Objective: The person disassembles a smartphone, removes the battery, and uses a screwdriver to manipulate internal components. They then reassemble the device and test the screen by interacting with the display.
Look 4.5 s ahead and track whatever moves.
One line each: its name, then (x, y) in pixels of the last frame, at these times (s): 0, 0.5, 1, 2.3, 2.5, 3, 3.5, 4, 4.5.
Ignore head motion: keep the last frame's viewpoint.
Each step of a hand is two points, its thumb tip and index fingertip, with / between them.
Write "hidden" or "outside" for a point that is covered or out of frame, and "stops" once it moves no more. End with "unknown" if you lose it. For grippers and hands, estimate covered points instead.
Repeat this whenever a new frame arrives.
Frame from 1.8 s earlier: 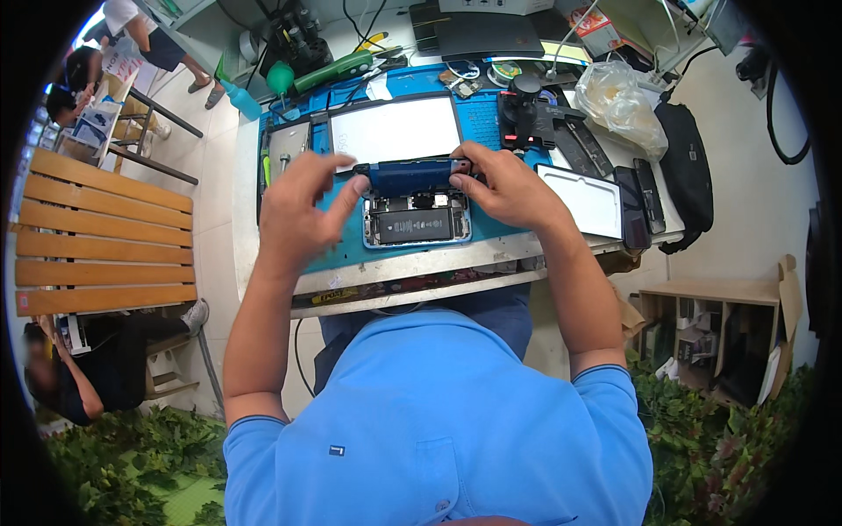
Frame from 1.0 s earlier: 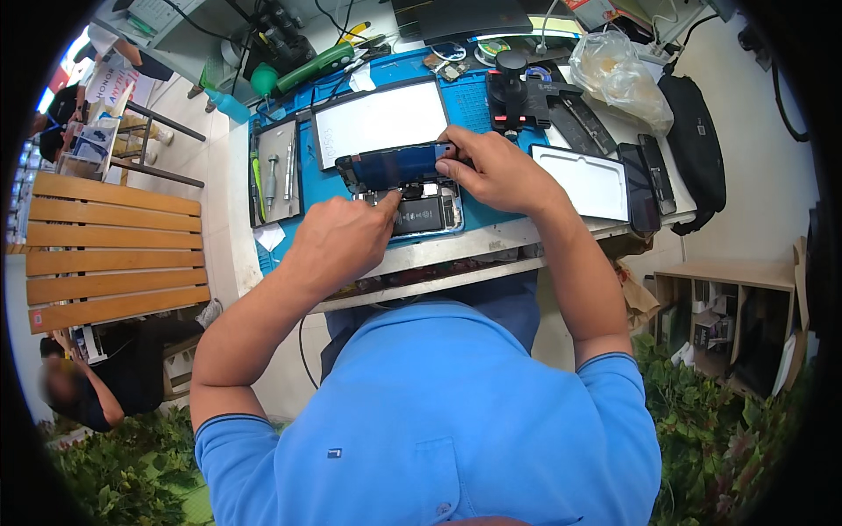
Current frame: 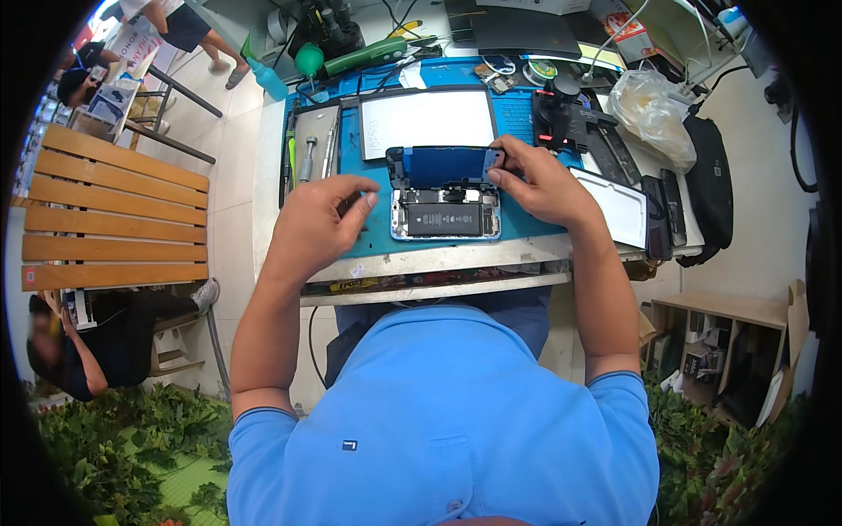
smartphone with loose display: (445, 187) (443, 188) (442, 196) (450, 195) (449, 201) (446, 215) (445, 217) (445, 218) (449, 225)
gray precision screwdriver: (308, 160) (308, 160) (308, 160) (308, 156) (308, 151) (356, 111) (384, 119) (366, 121) (374, 121)
left hand: (372, 201)/(375, 186) (425, 260)/(407, 207) (428, 282)/(409, 220) (305, 170)/(299, 156) (306, 164)/(296, 143) (367, 121)/(360, 104) (394, 131)/(386, 116) (378, 133)/(369, 115) (385, 142)/(376, 118)
right hand: (491, 176)/(489, 158) (489, 176)/(490, 163) (493, 185)/(492, 167) (506, 185)/(496, 161) (504, 191)/(496, 168) (502, 203)/(494, 184) (502, 213)/(492, 189) (502, 223)/(495, 199) (507, 233)/(498, 207)

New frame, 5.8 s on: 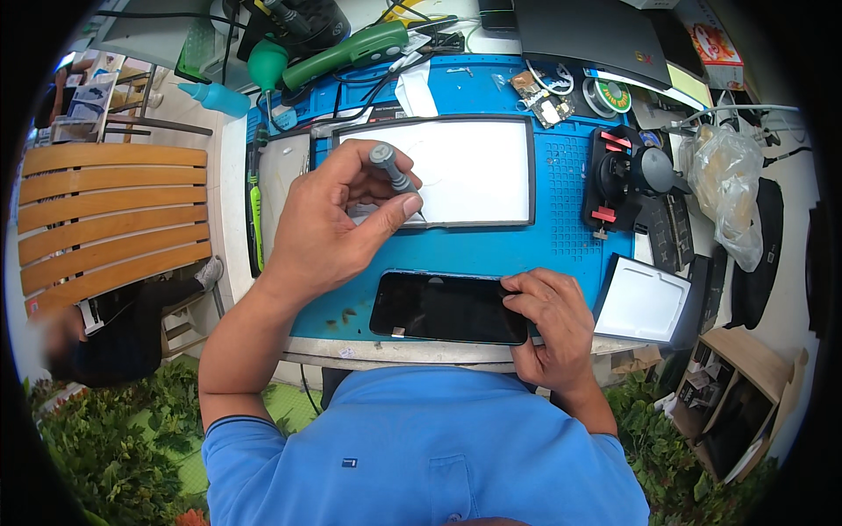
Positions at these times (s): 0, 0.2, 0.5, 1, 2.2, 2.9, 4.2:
gray precision screwdriver: (397, 178) (393, 173) (364, 177) (301, 168) (276, 152) (299, 142) (287, 270)
left hand: (413, 204)/(402, 168) (409, 201)/(397, 163) (386, 201)/(367, 160) (315, 185)/(295, 139) (292, 165)/(271, 128) (312, 154)/(293, 115) (298, 270)/(261, 232)
right hand: (524, 324)/(514, 300) (524, 325)/(514, 300) (522, 330)/(514, 304) (519, 334)/(510, 307) (518, 251)/(510, 231) (508, 234)/(512, 228) (391, 390)/(397, 388)

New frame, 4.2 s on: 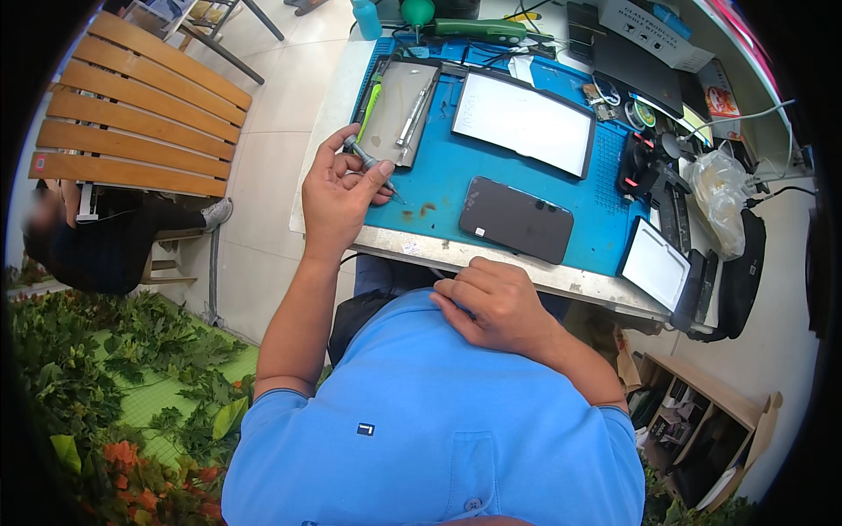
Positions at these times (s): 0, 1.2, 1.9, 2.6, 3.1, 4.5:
smartphone with loose display: (516, 220) (516, 220) (518, 218) (514, 216) (518, 210) (521, 195)
gray precision screwdriver: (372, 164) (371, 165) (362, 160) (347, 160) (350, 160) (474, 158)
left hand: (389, 163)/(358, 128) (391, 161)/(358, 131) (383, 158)/(350, 126) (365, 157)/(327, 127) (369, 160)/(329, 126) (485, 177)/(482, 127)
right hand: (441, 300)/(449, 296) (488, 282)/(495, 261) (546, 250)/(542, 197) (535, 252)/(539, 199) (545, 214)/(541, 196) (551, 194)/(544, 168)

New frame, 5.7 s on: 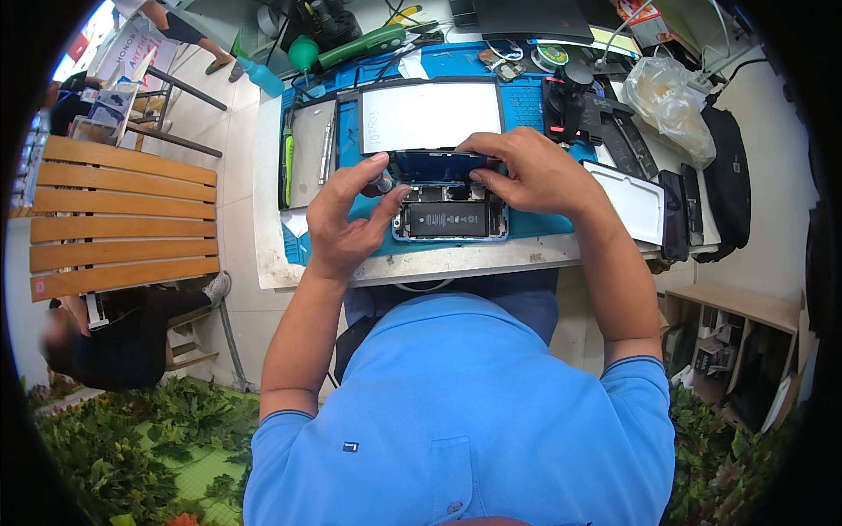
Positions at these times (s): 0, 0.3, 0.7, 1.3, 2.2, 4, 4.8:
gray precision screwdriver: (385, 183) (390, 188) (391, 183) (393, 184) (282, 185) (307, 215) (301, 214)
left hand: (404, 192)/(384, 156) (404, 197)/(392, 159) (391, 193)/(396, 153) (387, 197)/(399, 155) (296, 193)/(243, 142) (324, 203)/(289, 179) (321, 204)/(282, 180)

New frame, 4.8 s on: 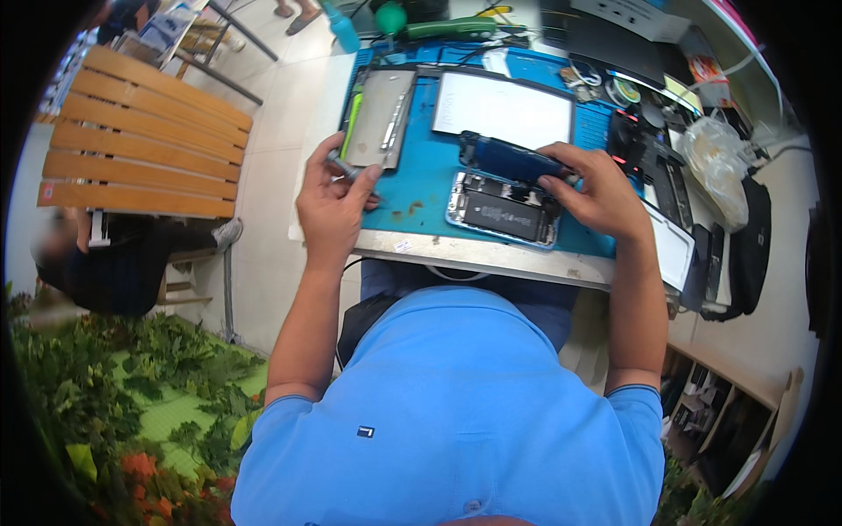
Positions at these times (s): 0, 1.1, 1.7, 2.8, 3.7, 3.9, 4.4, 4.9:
gray precision screwdriver: (353, 174) (474, 153) (474, 153) (472, 158) (409, 146) (378, 152) (378, 158) (379, 162)
left hand: (377, 169)/(340, 135) (494, 174)/(499, 125) (492, 173)/(496, 124) (482, 176)/(500, 134) (425, 161)/(393, 95) (398, 156)/(365, 106) (394, 154)/(367, 117) (392, 159)/(370, 121)

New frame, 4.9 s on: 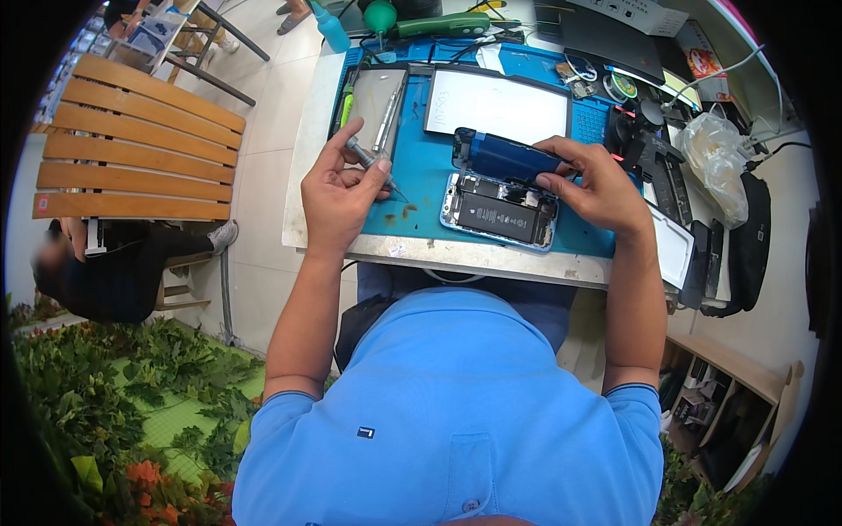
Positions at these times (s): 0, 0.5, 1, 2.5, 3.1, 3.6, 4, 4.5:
gray precision screwdriver: (372, 164) (372, 164) (366, 175) (362, 179) (357, 182) (454, 138) (459, 147) (461, 146)
left hand: (385, 161)/(362, 121) (388, 163)/(363, 125) (379, 170)/(354, 133) (381, 169)/(352, 136) (376, 178)/(343, 137) (474, 156)/(462, 99) (479, 162)/(476, 112) (479, 162)/(479, 114)

